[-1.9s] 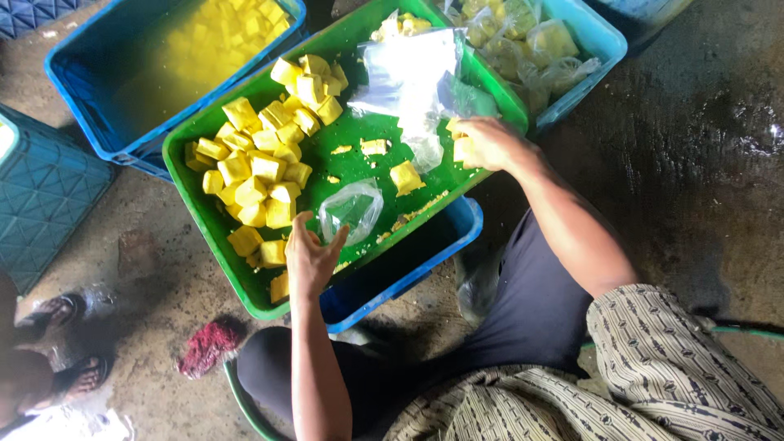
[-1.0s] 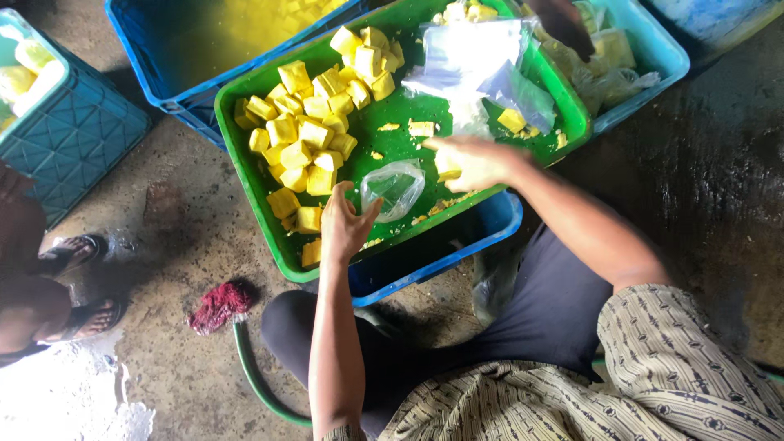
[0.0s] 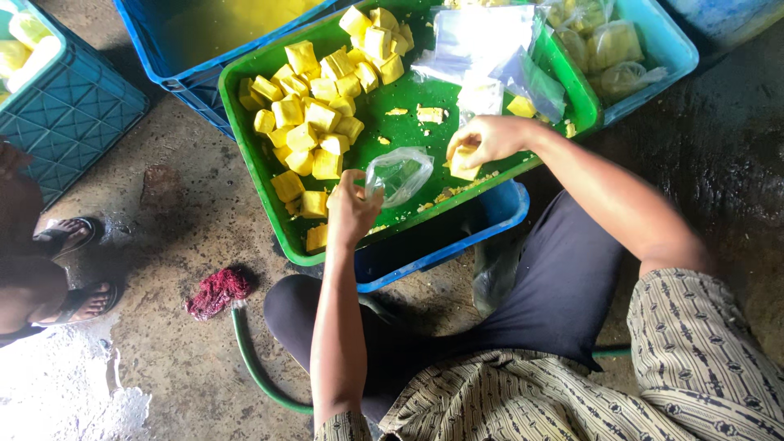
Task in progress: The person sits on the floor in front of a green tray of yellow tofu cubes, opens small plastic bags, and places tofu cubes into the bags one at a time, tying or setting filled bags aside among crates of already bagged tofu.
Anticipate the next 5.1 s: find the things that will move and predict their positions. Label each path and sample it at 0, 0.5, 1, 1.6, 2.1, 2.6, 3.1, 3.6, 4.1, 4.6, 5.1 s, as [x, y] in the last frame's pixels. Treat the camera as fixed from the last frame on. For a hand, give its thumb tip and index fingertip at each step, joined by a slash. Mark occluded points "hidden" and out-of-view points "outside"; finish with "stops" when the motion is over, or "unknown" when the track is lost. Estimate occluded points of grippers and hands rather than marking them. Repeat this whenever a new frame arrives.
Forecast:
small clear plastic bag: [399, 175] [390, 186] [396, 181] [374, 183] [395, 195] [406, 192] [390, 202] [399, 202] [418, 187] [413, 183] [406, 201]
yellow tofu cube: [464, 159] [451, 171] [451, 166] [376, 185] hidden hidden hidden hidden hidden hidden hidden
yellow tofu cube: [464, 170] [451, 182] [450, 177] hidden hidden hidden hidden hidden hidden hidden hidden
yellow tofu cube: [521, 107] [521, 107] [521, 107] [521, 107] [521, 107] [524, 107] [415, 183] [405, 206] hidden hidden hidden
yellow tofu cube: hidden hidden hidden hidden hidden hidden hidden [391, 75] [378, 74] [366, 73] [410, 196]
left hand: [382, 191]/[365, 175] [372, 198]/[356, 184] [382, 190]/[365, 178] [364, 179]/[369, 190] [390, 196]/[388, 192] [415, 210]/[393, 181] [387, 189]/[378, 177] [400, 201]/[390, 176] [417, 198]/[401, 176] [410, 192]/[391, 172] [393, 176]/[382, 163]
right hand: [461, 171]/[446, 159] [448, 195]/[450, 167] [442, 191]/[441, 161] [365, 196]/[363, 173] [405, 192]/[400, 190] [509, 119]/[514, 80] [419, 174]/[406, 168] [411, 198]/[406, 193] [387, 66]/[372, 38] [380, 71]/[353, 52] [417, 188]/[398, 182]

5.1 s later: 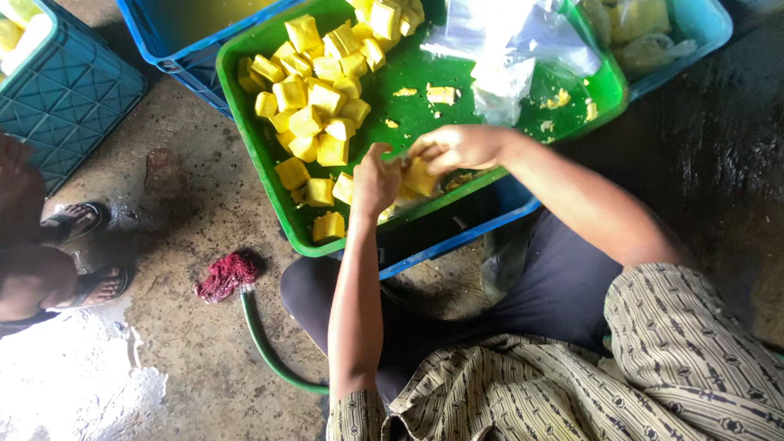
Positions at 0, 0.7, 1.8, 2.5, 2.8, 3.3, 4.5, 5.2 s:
small clear plastic bag: [414, 184] [408, 176] [424, 160] [454, 176] [437, 178] [439, 173] [443, 167] [441, 166]
left hand: [401, 157]/[389, 143] [421, 158]/[419, 137] [436, 168]/[429, 157] [454, 177]/[434, 161] [436, 186]/[419, 172] [433, 177]/[412, 156] [439, 173]/[413, 156] [439, 172]/[410, 154]
right hand: [426, 170]/[406, 164] [392, 140]/[396, 142] [403, 11]/[399, 7] [370, 40]/outside [390, 23]/outside [350, 42]/[358, 3] [390, 79]/[379, 65] [368, 75]/[383, 67]

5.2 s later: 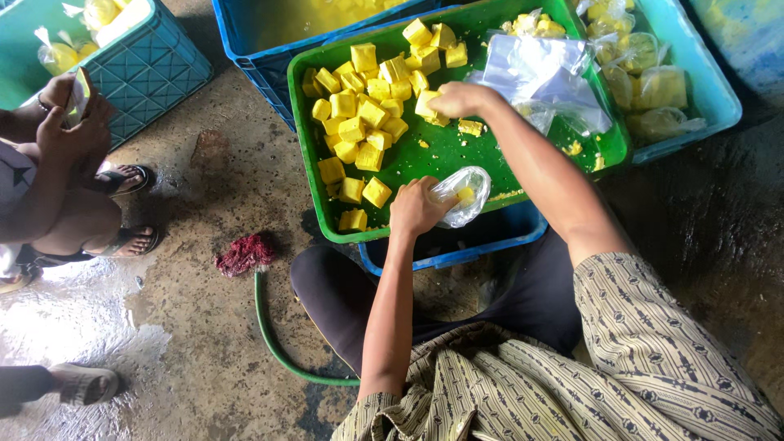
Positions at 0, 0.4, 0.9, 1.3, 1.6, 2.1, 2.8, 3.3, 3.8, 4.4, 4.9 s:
small clear plastic bag: [462, 196] [444, 199] [436, 200] [439, 208] [445, 209] [450, 207] [454, 204] [463, 210] [475, 213] [477, 209] [455, 206]
yellow tofu cube: [437, 116] [420, 142] [436, 202] [446, 213] hidden hidden hidden hidden hidden hidden hidden
yellow tofu cube: [428, 103] [421, 132] [434, 196] hidden hidden hidden hidden hidden hidden hidden hidden
yellow tofu cube: hidden hidden hidden hidden hidden [434, 101] [488, 188] hidden hidden hidden hidden
yellow tofu cube: [456, 54] [456, 54] [456, 54] [456, 54] [456, 54] [456, 54] [456, 54] [458, 60] [460, 84] [458, 84] [476, 115]
yellow tofu cube: hidden hidden hidden hidden hidden hidden hidden [446, 41] [446, 41] [460, 56] [498, 90]
left hand: [459, 201]/[437, 181] [429, 211]/[422, 181] [420, 193]/[420, 185] [429, 213]/[428, 188] [440, 220]/[434, 211] [447, 214]/[438, 209] [451, 212]/[452, 198] [462, 215]/[455, 212] [466, 217]/[451, 206] [466, 214]/[455, 203] [431, 218]/[433, 202]
right hand: [414, 109]/[427, 104] [415, 157]/[412, 132] [435, 203]/[440, 199] [444, 223]/[449, 202] [462, 211]/[448, 201] [423, 110]/[421, 86] [475, 191]/[480, 173] [458, 52]/[455, 49] [449, 49]/[457, 52] [431, 75]/[440, 38] [483, 108]/[469, 81]

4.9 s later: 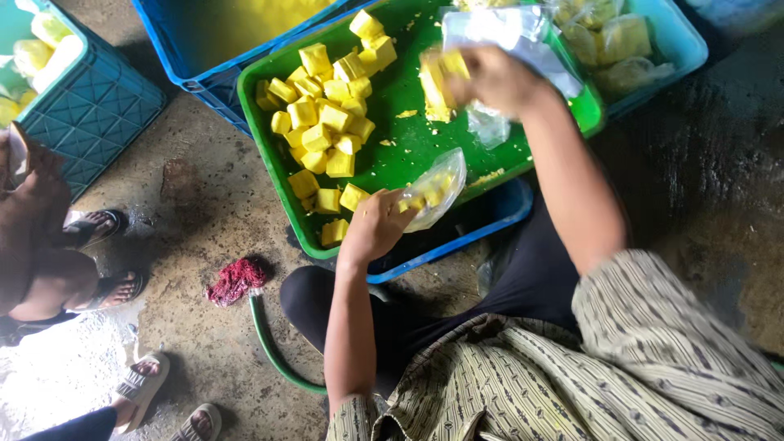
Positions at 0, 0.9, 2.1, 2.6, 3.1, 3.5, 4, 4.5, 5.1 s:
small clear plastic bag: [432, 192] [439, 183] outside [609, 7] hidden hidden hidden hidden hidden
small clear plastic bag: hidden hidden hidden hidden [428, 23] [396, 107] [390, 86] [399, 114] [439, 171]
yellow tofu cube: [436, 96] [433, 184] hidden hidden hidden hidden hidden hidden hidden
left hand: [411, 209]/[410, 192] [428, 213]/[413, 172] [362, 178]/[350, 162] [364, 193]/[355, 180] [376, 184]/[362, 171] [401, 112]/[391, 90] [349, 104]/[326, 104] [347, 129]/[314, 110] [433, 182]/[415, 171]
right hand: [441, 87]/[422, 61] [431, 191]/[438, 173] outside outside outside [395, 114]/[429, 96] [461, 75]/[460, 75] [484, 71]/[485, 42] [441, 156]/[443, 154]

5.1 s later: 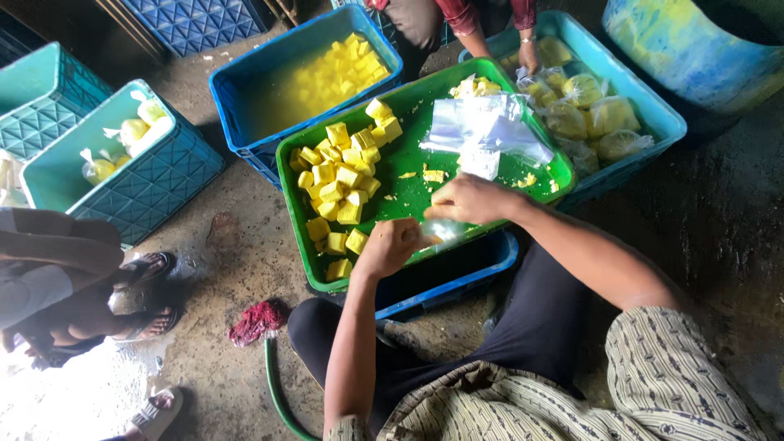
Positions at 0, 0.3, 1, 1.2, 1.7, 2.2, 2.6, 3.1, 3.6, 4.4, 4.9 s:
small clear plastic bag: [439, 232] [408, 223] [387, 172] [365, 182] [400, 207] [407, 208] [411, 208] [427, 202] stops
yellow tofu cube: hidden hidden hidden hidden hidden [359, 182] [359, 182] [355, 190] [350, 198] [366, 208] [374, 212]
left hand: [430, 240]/[416, 230] [386, 213]/[379, 215] [357, 196]/[346, 176] [353, 202]/[333, 181] [378, 207]/[365, 193] [387, 208]/[371, 198] [409, 210]/[376, 210] [255, 233]/[258, 234] [267, 228]/[268, 229] [277, 225]/[281, 226] [280, 225]/[282, 225]
right hand: [437, 218]/[440, 216] [431, 229]/[457, 226] [384, 168]/[369, 148] [385, 187]/[359, 161] [417, 199]/[396, 174] [409, 203]/[396, 187] [341, 204]/[324, 173] [329, 216]/[322, 188] [329, 220]/[321, 184] [353, 225]/[348, 207] [352, 219]/[360, 191]

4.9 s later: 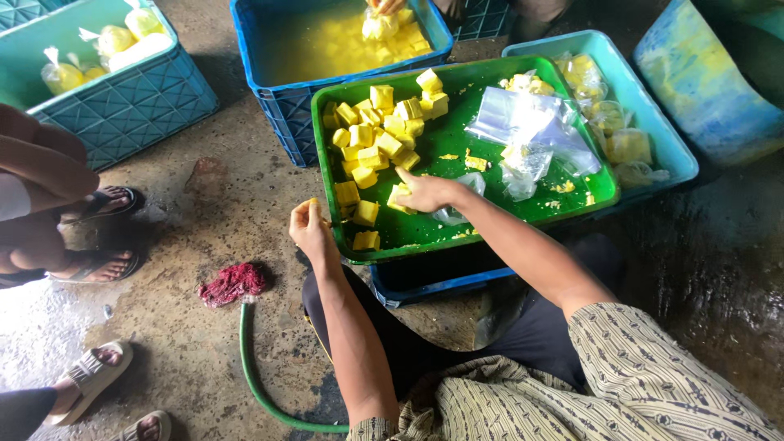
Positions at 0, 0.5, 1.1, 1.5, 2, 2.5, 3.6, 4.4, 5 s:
small clear plastic bag: [461, 198] [461, 198] [465, 223] [455, 232] [426, 227] [401, 234] [432, 230] [422, 239] [440, 233]
yellow tofu cube: [402, 196] [391, 235] [483, 198] [461, 209] [428, 229] hidden hidden hidden hidden
yellow tofu cube: hidden hidden hidden hidden hidden hidden [443, 144] [438, 234] hidden
left hand: [312, 189]/[313, 189] [314, 198]/[316, 200] [470, 215]/[439, 196] [456, 216]/[440, 215] [432, 220]/[426, 218] [427, 251]/[409, 231] [448, 228]/[425, 212] [451, 219]/[448, 209] [465, 241]/[450, 228]
right hand: [388, 199]/[396, 170] [396, 249]/[386, 210] [503, 193]/[482, 184] [465, 213]/[460, 206] [442, 238]/[440, 234] [442, 193]/[435, 196] [424, 125]/[427, 126] [441, 231]/[449, 227] [401, 172]/[414, 153]

